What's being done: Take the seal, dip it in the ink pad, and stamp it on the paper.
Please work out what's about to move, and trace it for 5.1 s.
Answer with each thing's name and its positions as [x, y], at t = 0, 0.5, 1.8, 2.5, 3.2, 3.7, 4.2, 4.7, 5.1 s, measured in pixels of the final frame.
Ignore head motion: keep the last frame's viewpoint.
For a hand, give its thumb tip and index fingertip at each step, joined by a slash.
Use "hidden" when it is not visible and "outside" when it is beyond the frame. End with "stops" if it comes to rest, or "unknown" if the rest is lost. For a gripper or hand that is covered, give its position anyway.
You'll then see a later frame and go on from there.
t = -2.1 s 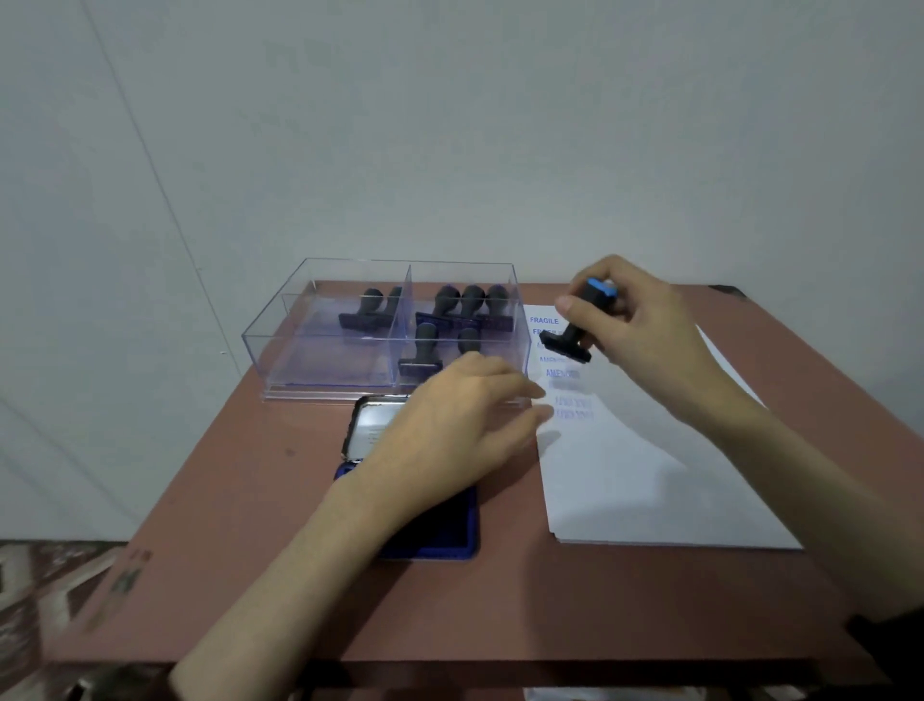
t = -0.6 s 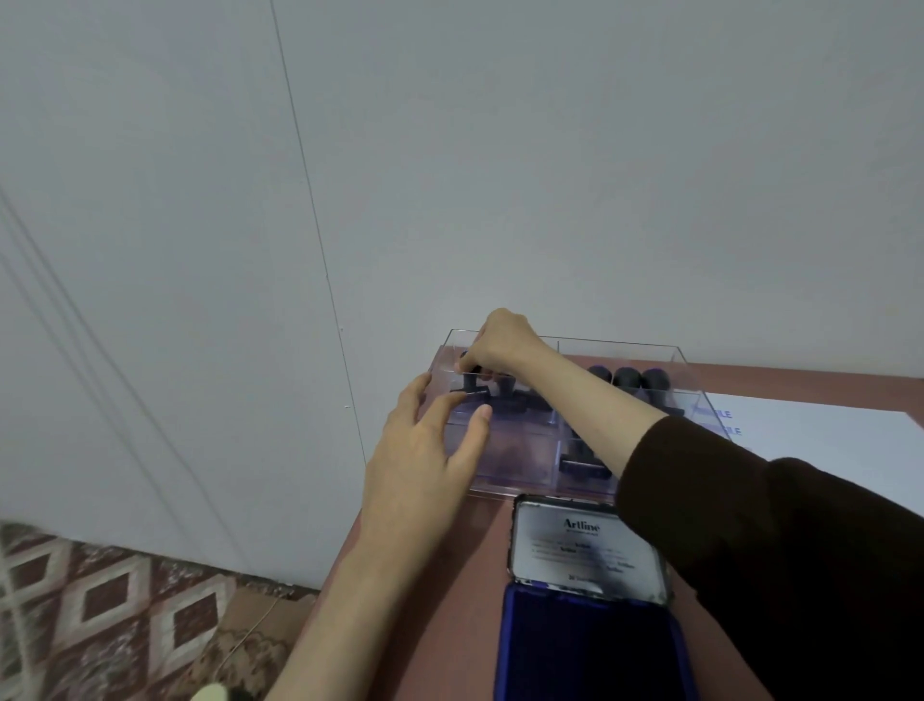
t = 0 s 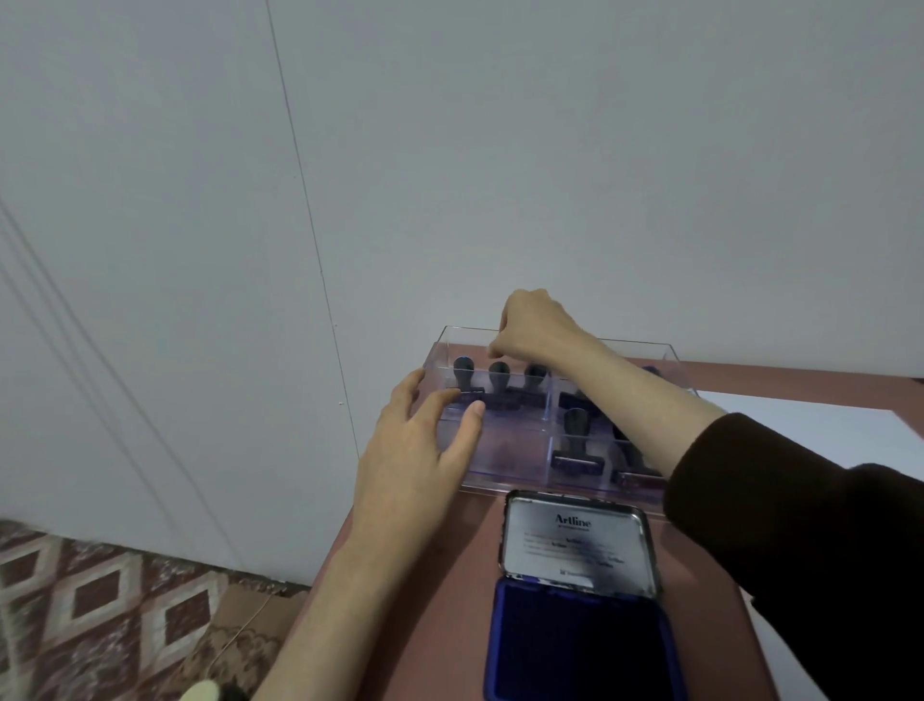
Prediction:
black rubber stamp with blue cap: [500, 384] [499, 385] [600, 519] [579, 603] [577, 609] [574, 606] [660, 547] [809, 521] [794, 533]
left hand: [477, 403]/[468, 381] [477, 402]/[470, 380] [528, 495]/[519, 476] [526, 495]/[515, 476] [526, 496]/[513, 478] [528, 497]/[515, 479] [556, 496]/[550, 473] [831, 683]/[794, 586] [826, 682]/[791, 585]
right hand: [496, 349]/[508, 346] [485, 358]/[497, 345] [591, 467]/[592, 487] [539, 591]/[576, 619] [537, 591]/[560, 606] [542, 593]/[549, 596] [649, 492]/[661, 522] [785, 487]/[801, 504] [766, 504]/[793, 522]

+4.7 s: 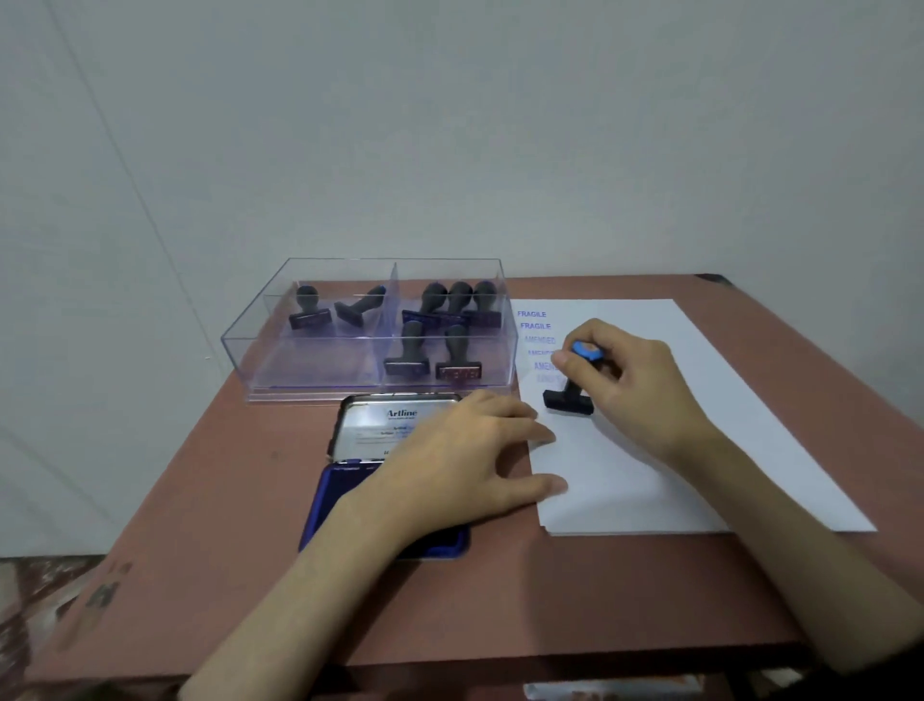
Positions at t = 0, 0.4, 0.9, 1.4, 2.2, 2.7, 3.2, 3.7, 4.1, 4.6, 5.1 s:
black rubber stamp with blue cap: [576, 379] [567, 390] [563, 390] [561, 392] [586, 371] [404, 450] [378, 472] [377, 478] [375, 481] [374, 484] [429, 446]
left hand: [570, 484]/[563, 428] [567, 484]/[561, 428] [568, 486]/[564, 430] [568, 486]/[564, 430] [537, 430]/[529, 412] [362, 414]/[367, 404] [354, 408]/[369, 399] [362, 403]/[372, 394] stops
right hand: [555, 354]/[567, 365] [543, 370]/[562, 380] [540, 372]/[559, 379] [545, 373]/[561, 380] [571, 335]/[587, 359] [362, 424]/[394, 437] [347, 458]/[369, 460] [347, 461]/[369, 462] [344, 464]/[370, 466] [346, 465]/[366, 470] [408, 408]/[424, 430]

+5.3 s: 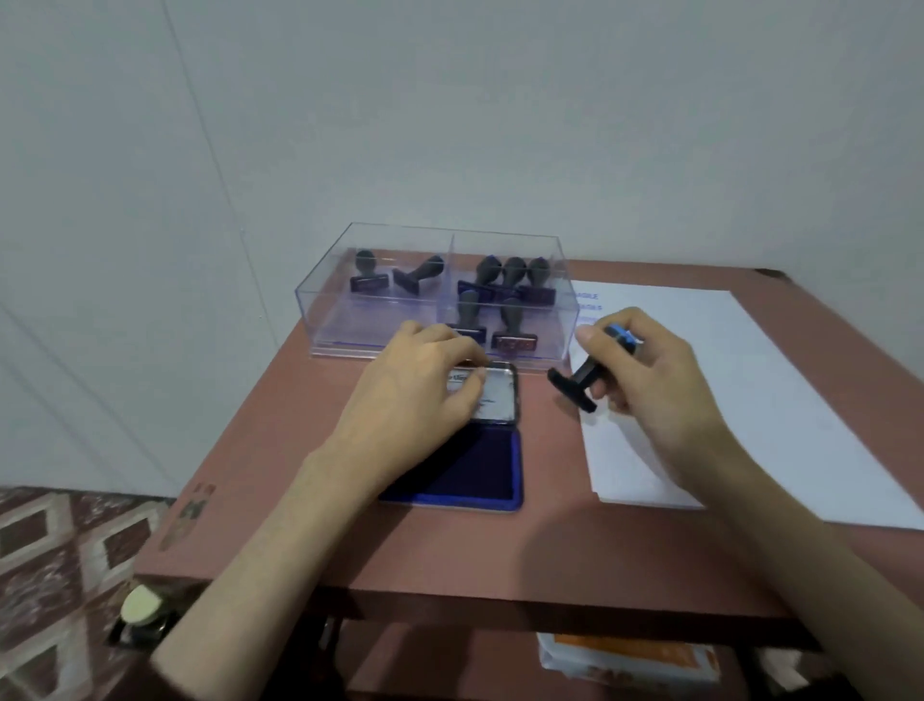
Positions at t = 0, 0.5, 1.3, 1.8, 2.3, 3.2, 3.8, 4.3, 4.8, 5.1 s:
black rubber stamp with blue cap: [592, 369] [639, 374] [625, 384] [625, 385] [653, 368] [452, 413] [438, 425] [439, 430] [437, 427] [467, 396]
left hand: [485, 364]/[486, 359] [620, 450]/[604, 383] [624, 452]/[608, 385] [624, 451]/[608, 384] [621, 451]/[605, 383] [417, 365]/[409, 341] stops
right hand: [577, 328]/[591, 352] [616, 346]/[635, 358] [606, 369]/[622, 372] [606, 369]/[624, 375] [637, 337]/[655, 356] [415, 405]/[441, 410] [416, 425]/[433, 418] [418, 431]/[436, 424] [414, 430]/[433, 420] [428, 395]/[452, 395]

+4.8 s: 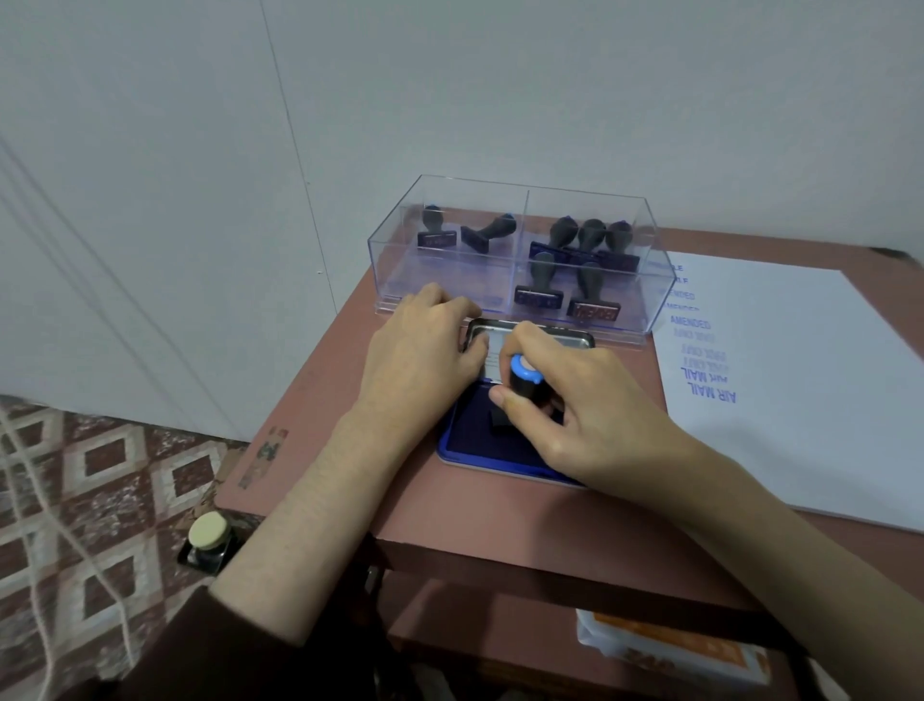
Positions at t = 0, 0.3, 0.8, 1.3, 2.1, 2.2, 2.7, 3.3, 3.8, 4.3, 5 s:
black rubber stamp with blue cap: [517, 392] [555, 361] [779, 349] [760, 377] [746, 379] [746, 379] [748, 374] [687, 161] [490, 160] [470, 188] [465, 230]
left hand: [489, 320]/[480, 300] [487, 326]/[480, 302] [735, 436]/[710, 341] [732, 459]/[718, 351] [738, 458]/[715, 353] [737, 459]/[714, 350] [736, 457]/[715, 346] [610, 270]/[594, 270] [493, 271]/[489, 264] stops
right hand: [491, 392]/[514, 384] [508, 357]/[536, 359] [745, 334]/[758, 318] [722, 367]/[750, 369] [708, 377]/[739, 371] [706, 378]/[736, 368] [705, 370]/[737, 368] [642, 155]/[661, 150] [466, 157]/[481, 137] [464, 188]/[477, 159] [458, 201]/[475, 196]

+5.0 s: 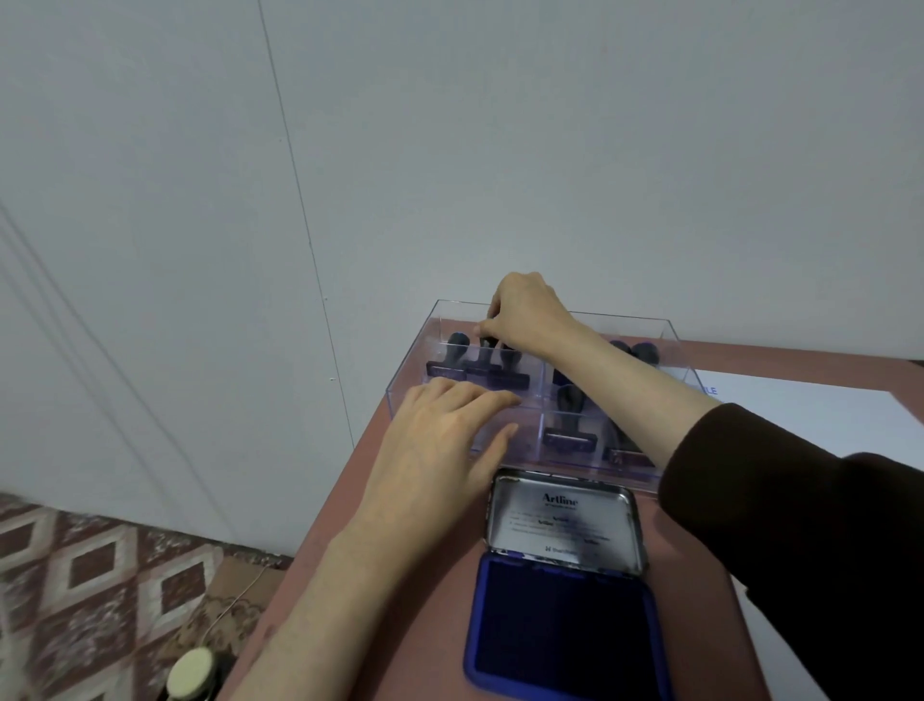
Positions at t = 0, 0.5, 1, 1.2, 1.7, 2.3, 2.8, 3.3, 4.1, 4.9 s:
black rubber stamp with blue cap: [508, 367] [508, 367] [511, 365] [511, 364] [522, 321] [587, 423] [589, 588] [573, 618] [570, 597] [768, 541]
left hand: [515, 422]/[515, 404] [515, 422]/[515, 406] [514, 422]/[514, 404] [514, 422]/[514, 404] [514, 422]/[515, 402] [522, 460]/[509, 451] [525, 485]/[509, 460] [521, 484]/[507, 458] [521, 484]/[506, 461] [641, 513]/[623, 473]
right hand: [475, 326]/[493, 319] [502, 326]/[501, 322] [496, 340]/[520, 324] [496, 346]/[519, 333] [521, 296]/[524, 301] [578, 370]/[579, 377] [551, 559]/[568, 558] [537, 589]/[554, 597] [537, 580]/[546, 577] [744, 493]/[757, 498]

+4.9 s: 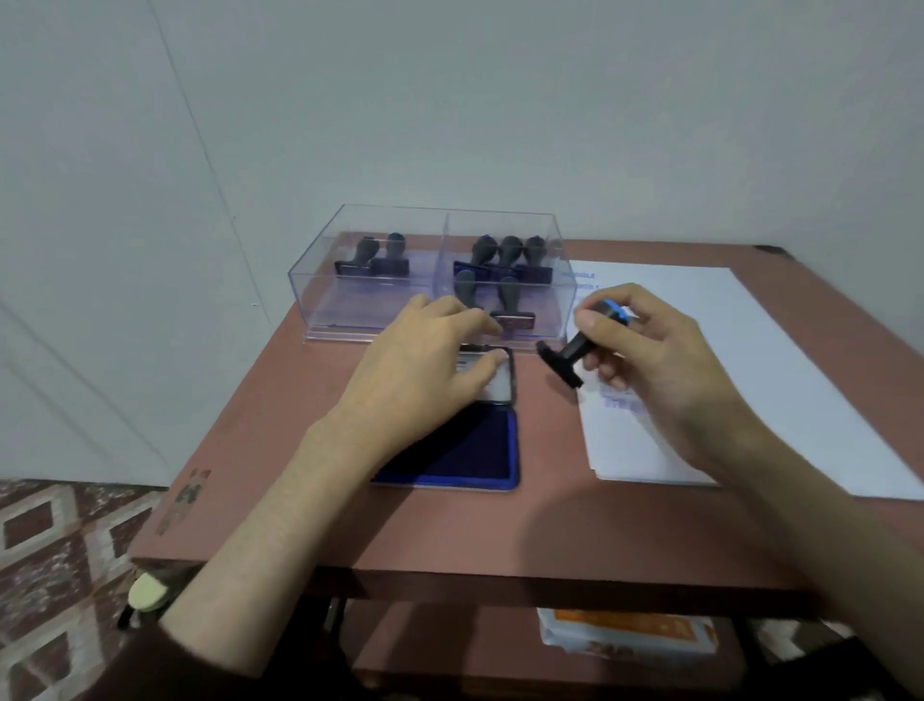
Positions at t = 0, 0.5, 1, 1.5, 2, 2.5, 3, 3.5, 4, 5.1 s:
black rubber stamp with blue cap: [580, 344] [644, 383] [636, 392] [636, 392] [636, 390] [587, 342] [446, 388] [437, 406] [437, 406] [493, 369]
left hand: [505, 351]/[497, 328] [619, 451]/[602, 366] [630, 458]/[598, 371] [627, 448]/[600, 371] [624, 455]/[603, 367] [502, 339]/[500, 332] [407, 347]/[413, 335] [401, 345]/[407, 333] [398, 345]/[407, 331] [432, 346]/[437, 328]
right hand: [573, 319]/[579, 319] [616, 368]/[625, 361] [613, 386]/[626, 382] [612, 382]/[628, 378] [611, 381]/[624, 380] [572, 320]/[575, 311] [412, 379]/[432, 377] [414, 401]/[429, 392] [414, 406]/[429, 396] [468, 352]/[483, 355]

